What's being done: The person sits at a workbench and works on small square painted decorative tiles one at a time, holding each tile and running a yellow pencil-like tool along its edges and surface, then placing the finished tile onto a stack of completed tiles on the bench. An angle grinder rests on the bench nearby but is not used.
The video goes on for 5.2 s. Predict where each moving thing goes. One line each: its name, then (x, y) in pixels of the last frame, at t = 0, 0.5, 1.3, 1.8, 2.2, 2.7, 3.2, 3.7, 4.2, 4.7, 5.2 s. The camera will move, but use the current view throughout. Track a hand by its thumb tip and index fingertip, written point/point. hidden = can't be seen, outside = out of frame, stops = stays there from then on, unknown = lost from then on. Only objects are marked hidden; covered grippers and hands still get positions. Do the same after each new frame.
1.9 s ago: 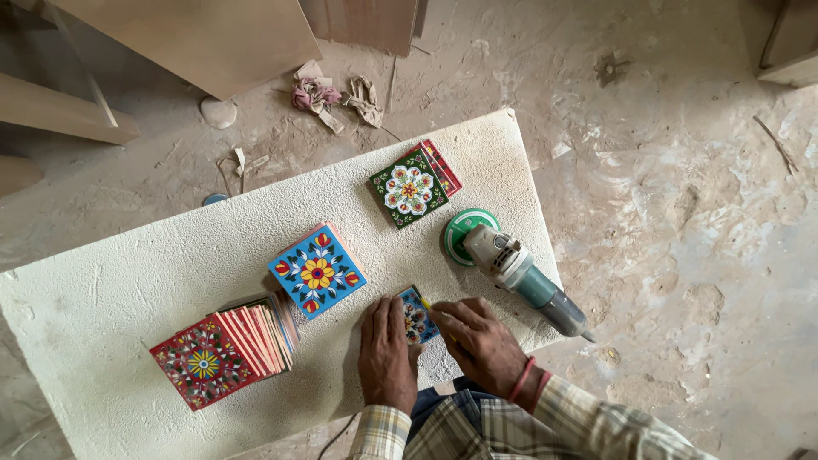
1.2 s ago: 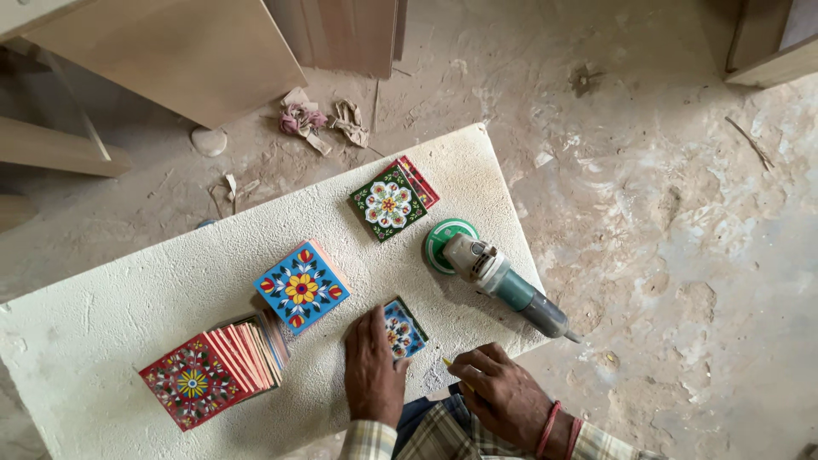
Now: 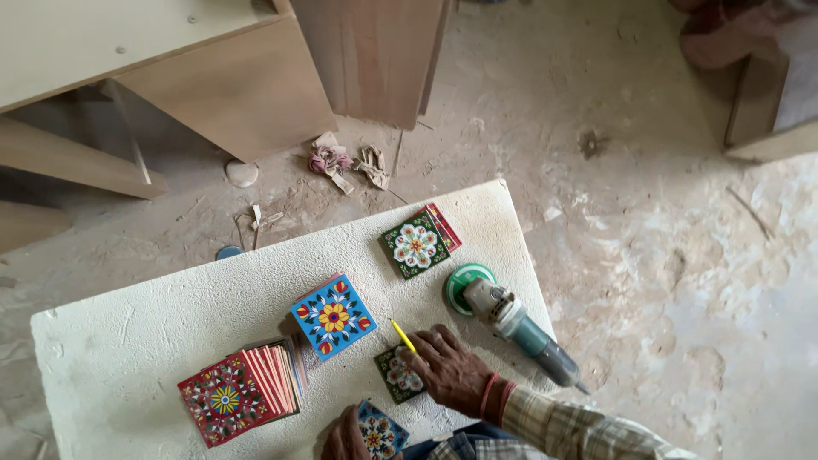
yellow pencil-like tool: (405, 339) (455, 271) (337, 276) (362, 303) (411, 354) (459, 364) (504, 404) (495, 405) (473, 392) (473, 384) (452, 362)
blue tile with white flower: (377, 433) (371, 422) (367, 428) (375, 430) (367, 449) (377, 451) (411, 385) (417, 374) stops
green tile with white flower: (404, 372) (436, 308) (404, 248) stops
blue tile with large yellow flower and red buds: (332, 317) (332, 317) (342, 313) (371, 324) (419, 374) (417, 368) (417, 368) hidden hidden hidden hidden
left hand: (385, 418)/(351, 382) (363, 402)/(346, 378) (355, 405)/(338, 379) (400, 431)/(345, 389) outside/(339, 416) outside/(354, 413) (424, 415)/(401, 351) (428, 405)/(412, 342) (424, 404)/(412, 339) (420, 405)/(412, 337) (417, 400)/(410, 336)
right hand: (416, 375)/(398, 347) (438, 343)/(434, 286) (355, 353)/(320, 292) (362, 372)/(345, 329) (416, 412)/(400, 369) (439, 411)/(441, 380) (492, 440)/(494, 424) (484, 440)/(485, 424) (465, 419)/(460, 392) (462, 390)/(463, 381) (431, 381)/(436, 364)

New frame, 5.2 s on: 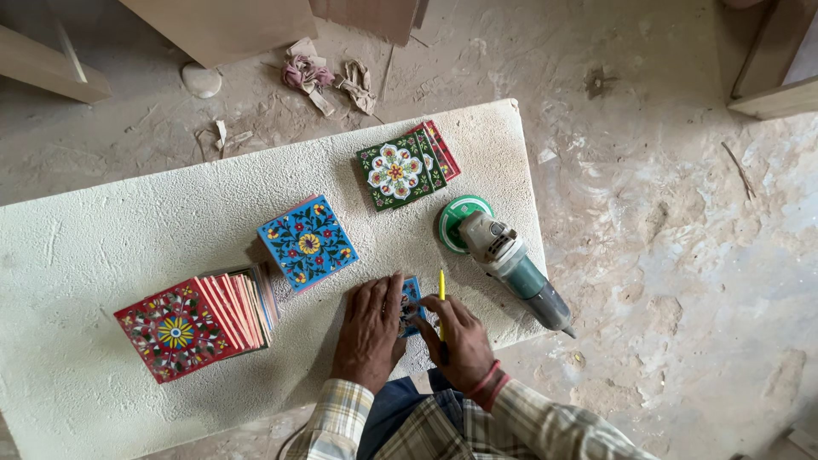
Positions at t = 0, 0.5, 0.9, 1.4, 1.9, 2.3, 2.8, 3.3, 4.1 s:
left hand: (399, 339)/(397, 272) (400, 332)/(375, 276) (375, 323)/(346, 305) (374, 323)/(348, 302) (376, 324)/(351, 302) (378, 323)/(346, 290) (377, 338)/(346, 319) (375, 341)/(352, 330) (380, 349)/(349, 318)
right hand: (417, 320)/(424, 302) (412, 307)/(422, 285) stops

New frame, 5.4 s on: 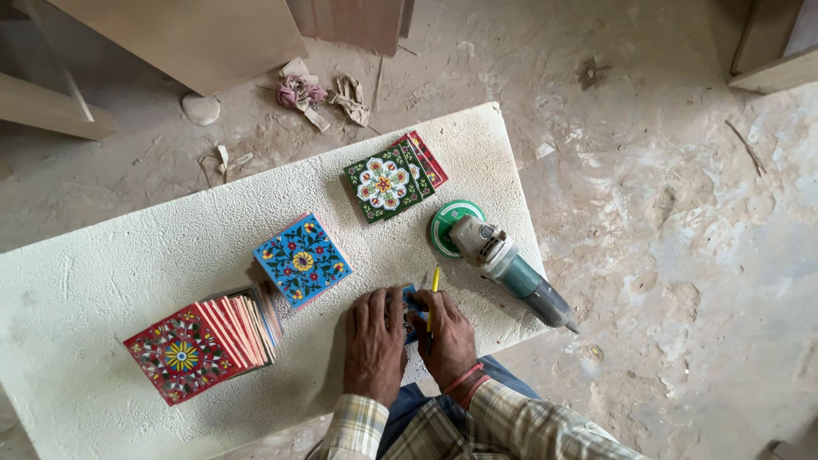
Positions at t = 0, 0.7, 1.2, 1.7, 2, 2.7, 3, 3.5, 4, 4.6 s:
yellow pencil-like tool: (433, 296) (471, 332) (442, 322) (437, 319) (436, 320) (449, 341) (432, 309) (435, 320) (457, 359) (489, 360)
blue tile with white flower: (404, 316) (402, 317) (402, 315) (400, 315) (400, 315) (403, 315) (403, 315) (404, 314) (402, 315) (418, 233)
left hand: (399, 332)/(394, 286) (402, 347)/(396, 288) (400, 348)/(393, 284) (398, 349)/(394, 282) (395, 349)/(393, 284) (403, 352)/(392, 283) (402, 348)/(393, 283) (400, 346)/(392, 283) (404, 351)/(394, 282) (429, 260)/(388, 195)
right hand: (414, 317)/(417, 294) (458, 336)/(460, 311) (434, 326)/(432, 303) (429, 322)/(426, 299) (430, 326)/(425, 303) (445, 350)/(438, 327) (431, 321)/(423, 291) (434, 334)/(426, 304) (456, 375)/(448, 352) (489, 372)/(482, 349)

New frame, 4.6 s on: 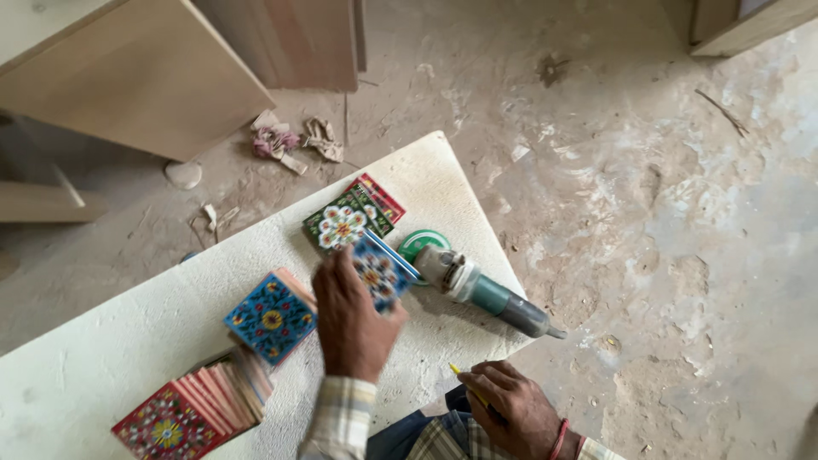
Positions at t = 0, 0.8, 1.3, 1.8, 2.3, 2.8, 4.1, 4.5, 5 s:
yellow pencil-like tool: (469, 386) (492, 382) (478, 383) (457, 358) (276, 281) (263, 286) (472, 371) (474, 378) (460, 360)
blue tile with white flower: (377, 273) (327, 247) (265, 327) (269, 382) (379, 446) (368, 447) outside outside outside
blue tile with large yellow flower and red buds: (390, 259) (341, 230) stops
blue tile with vines and small flowers: (271, 319) (271, 319) (271, 319) (271, 319) (271, 319) (255, 332) (393, 431) (409, 452) (415, 445)
left hand: (394, 296)/(340, 244) (349, 280)/(291, 214) (289, 357)/(234, 284) (302, 404)/(228, 341) (360, 430)/(351, 410) (346, 442)/(333, 411) (366, 445)/(383, 427) outside/(405, 443) (366, 441)/outside
right hand: (470, 398)/(461, 375) (489, 389)/(478, 366) (476, 392)/(462, 369) (461, 395)/(444, 373) (302, 361)/(243, 300) (299, 351)/(246, 312) (453, 423)/(443, 373) (460, 418)/(444, 382) (446, 406)/(431, 375)

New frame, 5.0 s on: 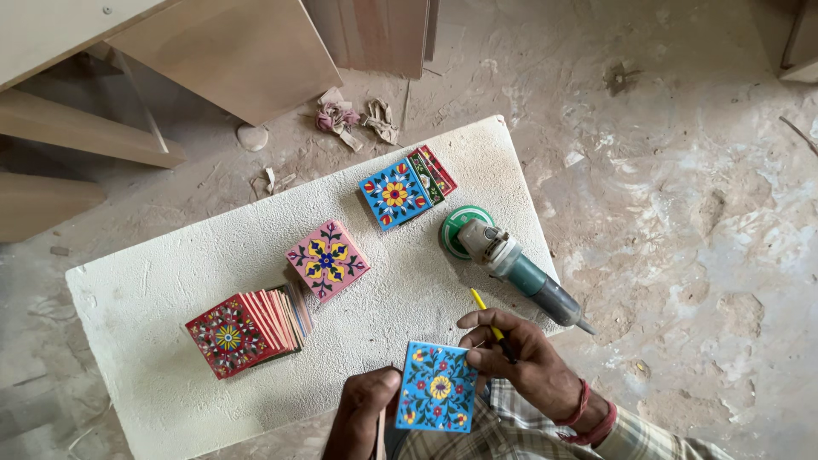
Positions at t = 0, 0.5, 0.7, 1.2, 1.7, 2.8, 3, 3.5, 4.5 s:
yellow pencil-like tool: (491, 319) (486, 325) (483, 325) (469, 299) (450, 293) (475, 308) (476, 310) (481, 313) (474, 313)
blue tile with white flower: (381, 432) (380, 428) (380, 426) (379, 422) (396, 380) (410, 314) stops
blue tile with vines and small flowers: (438, 387) (425, 351) (423, 354) (429, 370) (405, 324) hidden hidden hidden hidden
left hand: (394, 377)/(403, 401) (399, 386)/(415, 386) (399, 387)/(414, 387) (392, 368)/(389, 383) (387, 347)/(384, 353) (426, 342)/(386, 283) stops
right hand: (472, 356)/(462, 329) (467, 357)/(458, 327) (461, 368)/(452, 330) (457, 354)/(445, 331) (430, 328)/(423, 309) (452, 347)/(450, 324) (455, 353)/(451, 324) (462, 356)/(458, 327) (457, 357)/(451, 327)

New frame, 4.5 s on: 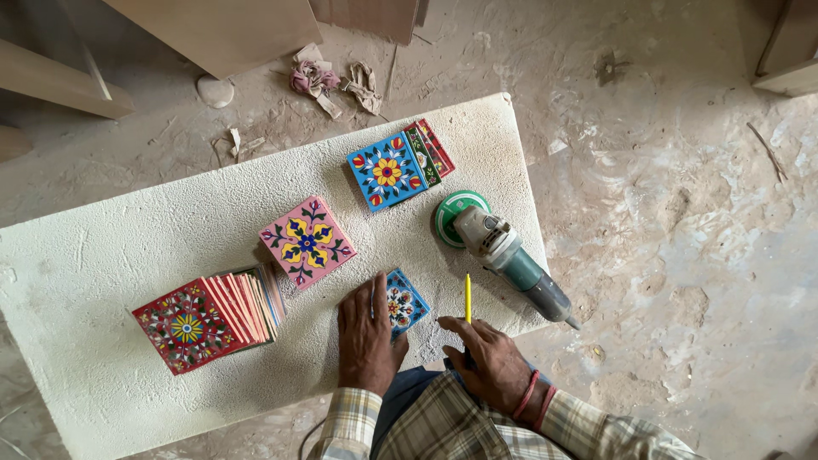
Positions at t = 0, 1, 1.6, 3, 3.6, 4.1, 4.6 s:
yellow pencil-like tool: (468, 308) (441, 287) (471, 301) (469, 316) (445, 302) (446, 298) (442, 283)
blue tile with white flower: (397, 303) (390, 335) (392, 317) (396, 310) (393, 307) (393, 305) (386, 307)
left hand: (406, 338)/(378, 272) (413, 355)/(359, 300) (385, 350)/(381, 286) (390, 339)/(396, 276) (386, 343)/(387, 275) (387, 342)/(385, 273) (368, 320)/(348, 298)
right hand: (446, 354)/(442, 322) (422, 316)/(420, 298) (451, 335)/(452, 324) (452, 353)/(451, 337) (425, 344)/(422, 320) (421, 337)/(421, 312) (407, 313)/(415, 293)

